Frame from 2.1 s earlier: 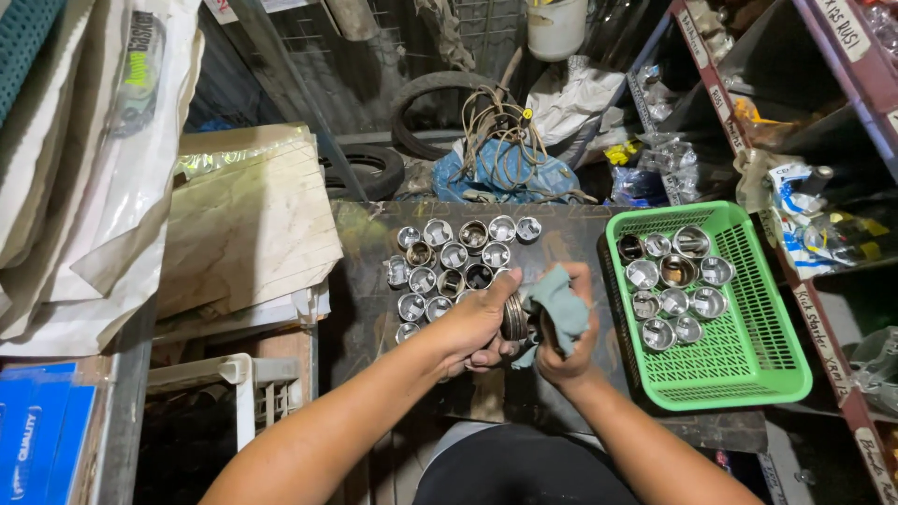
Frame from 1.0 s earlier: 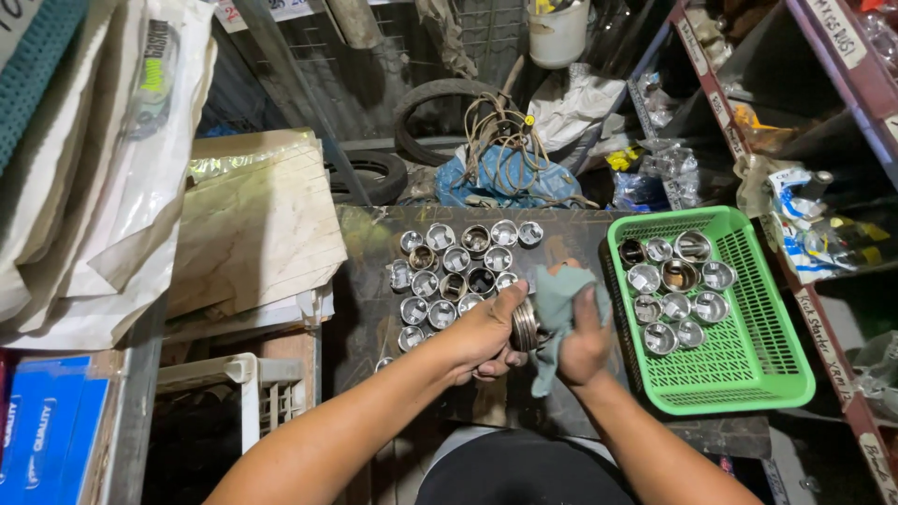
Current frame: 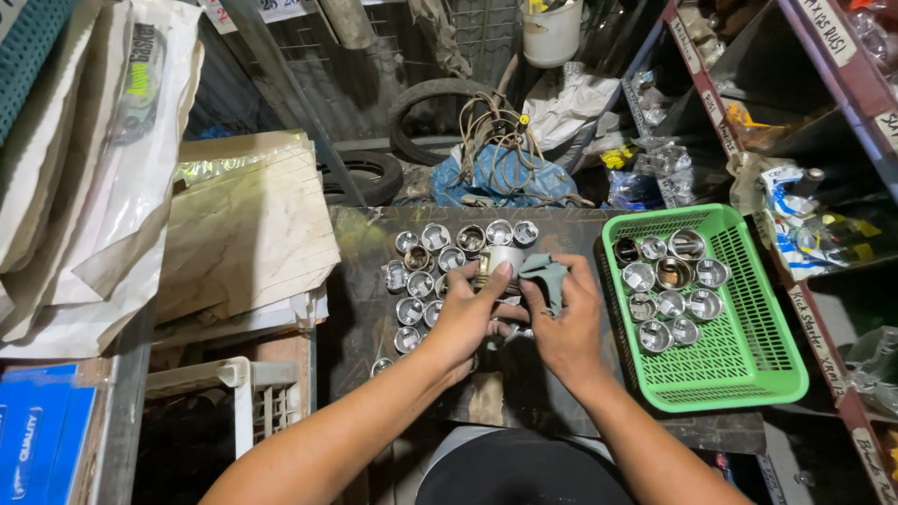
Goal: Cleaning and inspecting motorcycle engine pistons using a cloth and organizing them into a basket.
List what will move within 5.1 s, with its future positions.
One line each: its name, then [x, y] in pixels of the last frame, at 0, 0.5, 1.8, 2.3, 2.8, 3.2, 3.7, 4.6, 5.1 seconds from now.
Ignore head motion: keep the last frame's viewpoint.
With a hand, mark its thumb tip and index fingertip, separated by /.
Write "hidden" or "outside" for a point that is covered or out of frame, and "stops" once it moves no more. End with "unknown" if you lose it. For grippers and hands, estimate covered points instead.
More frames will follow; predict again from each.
grey-green cloth: [544, 281] [541, 282] [547, 323] [541, 313] [539, 309] [536, 310] [531, 308] [571, 311] [589, 316]
piston with dark crown: [500, 268] [498, 268] [506, 290] [508, 299] [506, 310] [502, 316] [500, 315] [492, 301] [492, 295]
left hand: [503, 263]/[481, 271] [506, 266]/[481, 268] [524, 318]/[507, 259] [521, 329]/[513, 271] [515, 329]/[518, 281] [510, 338]/[510, 282] [498, 332]/[502, 281] [509, 320]/[500, 271] [510, 315]/[499, 267]
right hand: [521, 280]/[528, 275] [517, 276]/[526, 289] [565, 284]/[558, 284] [530, 295]/[535, 311] [518, 292]/[528, 302] [507, 295]/[521, 308] [503, 291]/[519, 296] [566, 256]/[552, 259] [558, 258]/[571, 272]

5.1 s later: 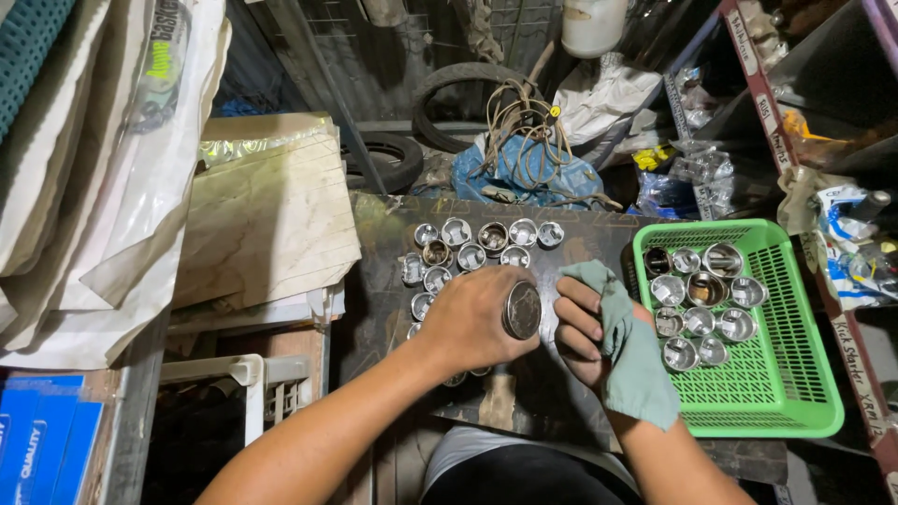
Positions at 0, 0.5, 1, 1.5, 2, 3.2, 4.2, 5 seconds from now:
grey-green cloth: [627, 344] [622, 335] [633, 363] [645, 362] [636, 312] [643, 317] [610, 334] [590, 309]
piston with dark crown: [521, 310] [530, 317] [534, 318] [537, 319] [535, 323] [531, 322] [541, 322] [540, 328]
left hand: [537, 333]/[530, 281] [544, 356]/[550, 301] [543, 352]/[554, 299] [544, 352]/[556, 303] [560, 360]/[565, 305] [544, 335]/[575, 268] [550, 349]/[560, 294] [550, 352]/[553, 303]
right hand: [597, 278]/[610, 294] [628, 265]/[628, 291] [640, 312]/[633, 311] [632, 310]/[654, 319] [645, 304]/[640, 329] [640, 310]/[644, 315] [574, 293]/[587, 292] [560, 327]/[572, 309]

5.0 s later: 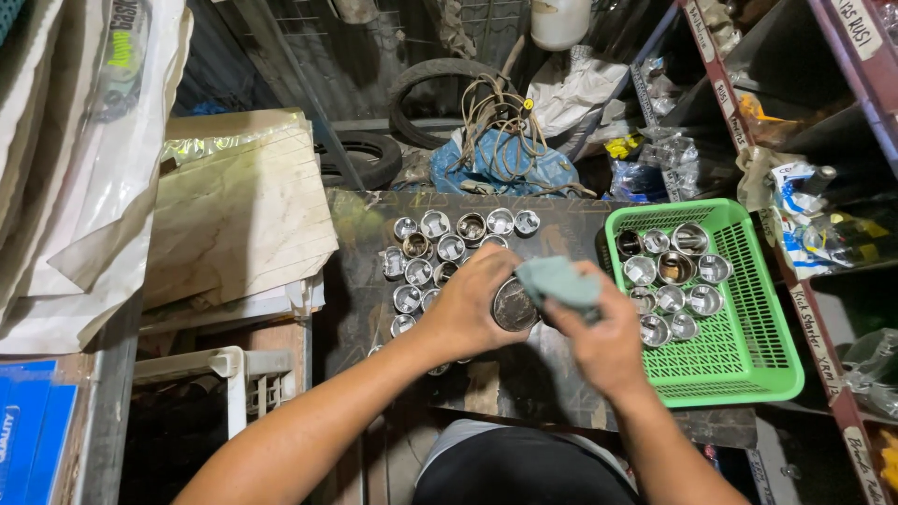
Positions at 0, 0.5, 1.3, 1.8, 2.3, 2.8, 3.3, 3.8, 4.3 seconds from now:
grey-green cloth: [560, 283] [530, 316] [543, 307] [511, 297] [532, 305] [534, 308] [557, 329] [613, 340] [680, 356]
piston with dark crown: [514, 304] [512, 319] [521, 323] hidden hidden hidden [534, 342] [592, 361] [633, 315]
left hand: [524, 327]/[525, 279] [519, 353]/[533, 304] [539, 358]/[527, 312] [517, 330]/[505, 304] [520, 337]/[511, 299] [532, 341]/[523, 262] [556, 371]/[544, 291] [618, 387]/[591, 304] [681, 317]/[638, 295]
right hand: [533, 303]/[543, 285] [540, 334]/[517, 322] [554, 318]/[531, 308] [513, 321]/[500, 303] [525, 327]/[527, 317] [512, 332]/[536, 309] [552, 340]/[548, 331] [614, 349]/[599, 351] [717, 338]/[688, 342]

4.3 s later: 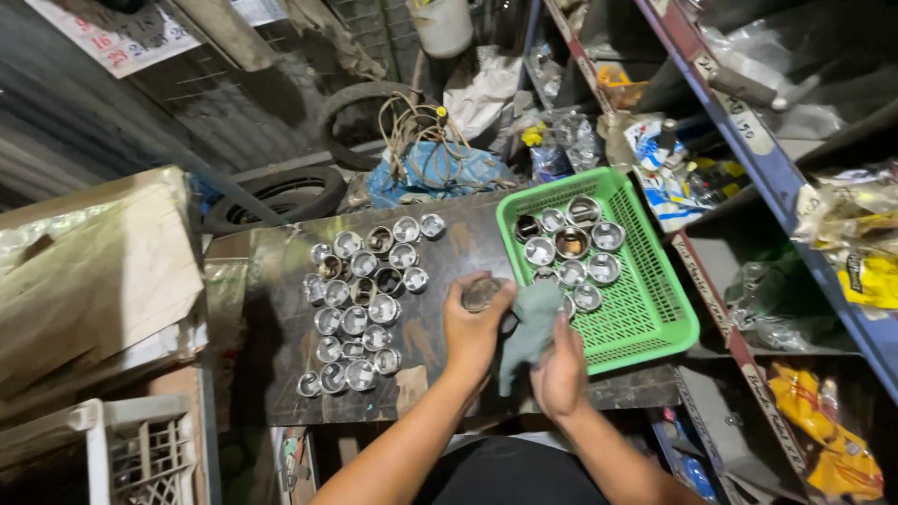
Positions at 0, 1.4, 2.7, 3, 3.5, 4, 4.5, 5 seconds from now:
grey-green cloth: [530, 325] [624, 309] [396, 350] [382, 324] [405, 308] [396, 306] [366, 363] [372, 383]
piston with dark crown: [481, 295] [616, 289] [603, 298] stops
silver piston with clean crown: [386, 362] [386, 362] [365, 363] [359, 333] [355, 326] [350, 316] [348, 342] [354, 349]
left hand: [519, 288]/[491, 275] [617, 318]/[614, 310] [372, 359]/[373, 356] [360, 324]/[376, 325] [355, 303]/[382, 305] [358, 342]/[357, 291] [349, 319]/[329, 352] [346, 329]/[323, 368]
right hand: [558, 302]/[538, 310] [630, 308]/[638, 297] [404, 349]/[414, 346] [386, 338]/[383, 321] [413, 310]/[436, 311] [390, 316]/[390, 308] [359, 350]/[355, 310] [369, 354]/[365, 335]

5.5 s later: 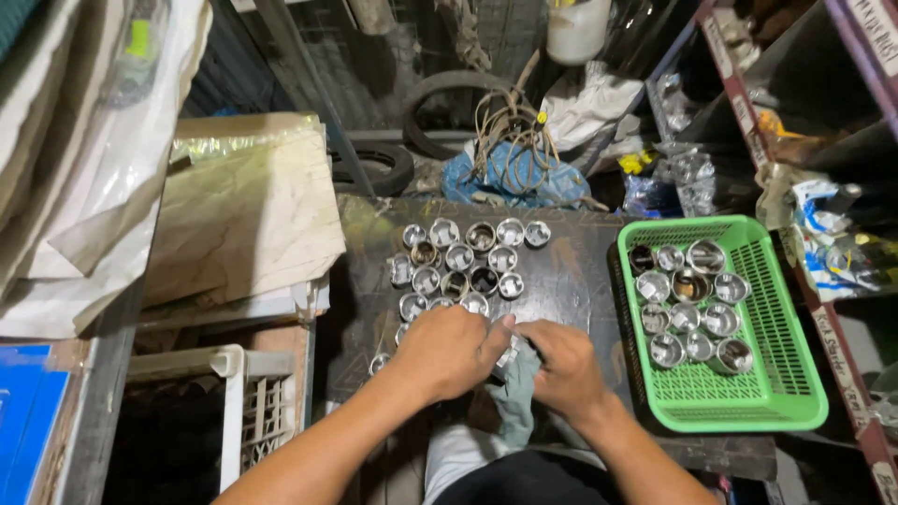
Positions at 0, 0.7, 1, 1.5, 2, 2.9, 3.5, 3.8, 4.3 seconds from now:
grey-green cloth: [515, 390] [571, 313] [533, 339] [567, 313] [545, 315] [556, 305] [545, 315] [570, 298] [543, 305]
silver piston with clean crown: [507, 353] [506, 304] [506, 306] [513, 309] [506, 296] [514, 308] [507, 301] [505, 299] [511, 317]
left hand: [507, 323]/[471, 356] [514, 329]/[491, 279] [518, 340]/[492, 283] [503, 339]/[501, 285] [508, 317]/[481, 271] [497, 333]/[507, 298] [499, 327]/[505, 273] [501, 323]/[508, 280] [511, 335]/[522, 299]
right hand: [499, 351]/[511, 331] [550, 314]/[558, 281] [512, 320]/[522, 284] [566, 296]/[590, 251] [608, 304]/[532, 279] [595, 278]/[578, 258] [516, 314]/[531, 304] [604, 276]/[621, 262] [536, 295]/[524, 296]

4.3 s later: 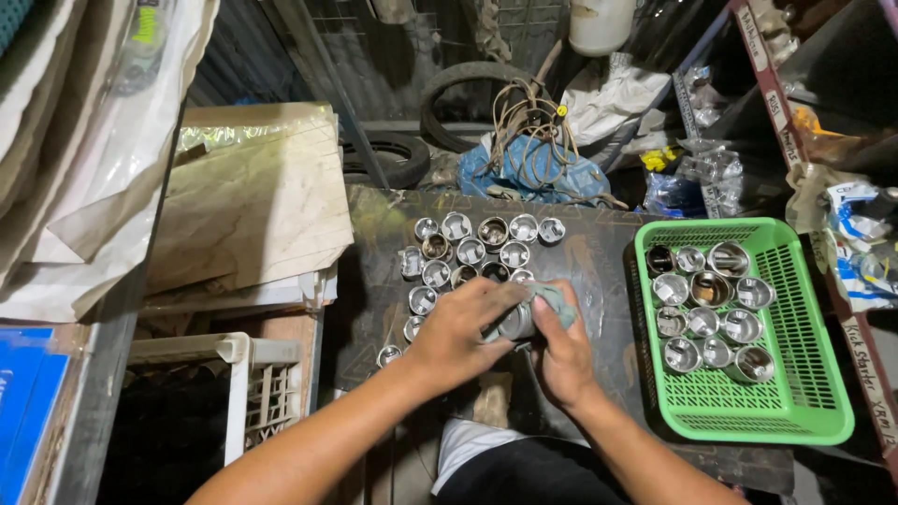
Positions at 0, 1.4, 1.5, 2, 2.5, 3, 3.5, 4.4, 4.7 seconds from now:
grey-green cloth: [549, 306] [534, 342] [536, 327] [535, 314] [530, 320] [549, 323] [514, 331] [578, 436] [652, 388]
silver piston with clean crown: [514, 317] [504, 326] [503, 330] [503, 313] [504, 323] [502, 308] [532, 341] [584, 397] [644, 368]
left hand: [513, 335]/[525, 300] [524, 352]/[506, 304] [522, 357]/[498, 307] [503, 342]/[508, 294] [506, 357]/[501, 303] [513, 327]/[491, 291] [500, 315]/[519, 344] [592, 407]/[582, 369] [657, 391]/[660, 348]
right hand: [541, 295]/[529, 296] [538, 328]/[524, 323] [536, 310]/[529, 312] [528, 321]/[525, 292] [522, 330]/[525, 297] [571, 307]/[545, 288] [508, 341]/[512, 317] [608, 365]/[597, 357] [663, 374]/[645, 372]

